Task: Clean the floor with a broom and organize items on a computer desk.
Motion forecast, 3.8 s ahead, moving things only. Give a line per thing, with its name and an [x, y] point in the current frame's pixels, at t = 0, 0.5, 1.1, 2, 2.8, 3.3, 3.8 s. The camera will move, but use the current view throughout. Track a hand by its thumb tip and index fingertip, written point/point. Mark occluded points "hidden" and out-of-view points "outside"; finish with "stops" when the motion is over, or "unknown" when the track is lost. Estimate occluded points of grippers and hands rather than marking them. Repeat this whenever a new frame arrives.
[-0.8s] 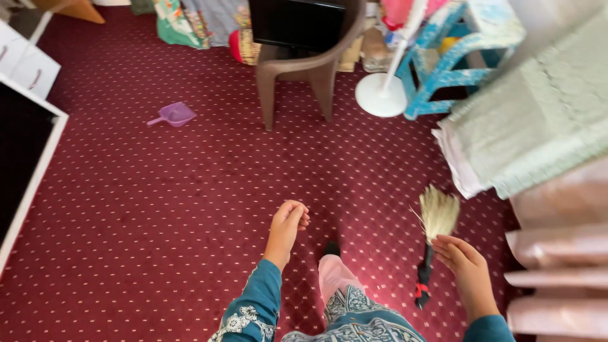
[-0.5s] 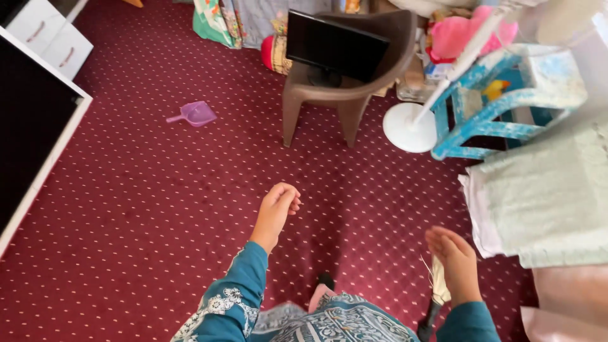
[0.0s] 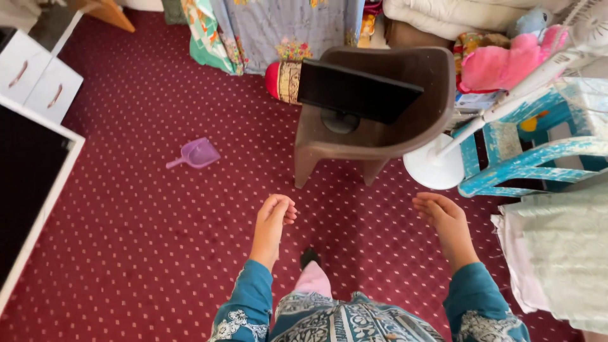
black computer monitor: [356, 94] [356, 94] [328, 107] [347, 72] [434, 220] outside outside
left hand: [284, 201]/[291, 206] [259, 121]/[265, 128] [242, 102]/[248, 106] [264, 77]/[251, 67] [430, 148]/[423, 138] outside outside
right hand: [429, 201]/[418, 195] [370, 124]/[371, 125] [333, 112]/[332, 102] [352, 65]/[354, 56] [458, 288]/[485, 285] outside outside

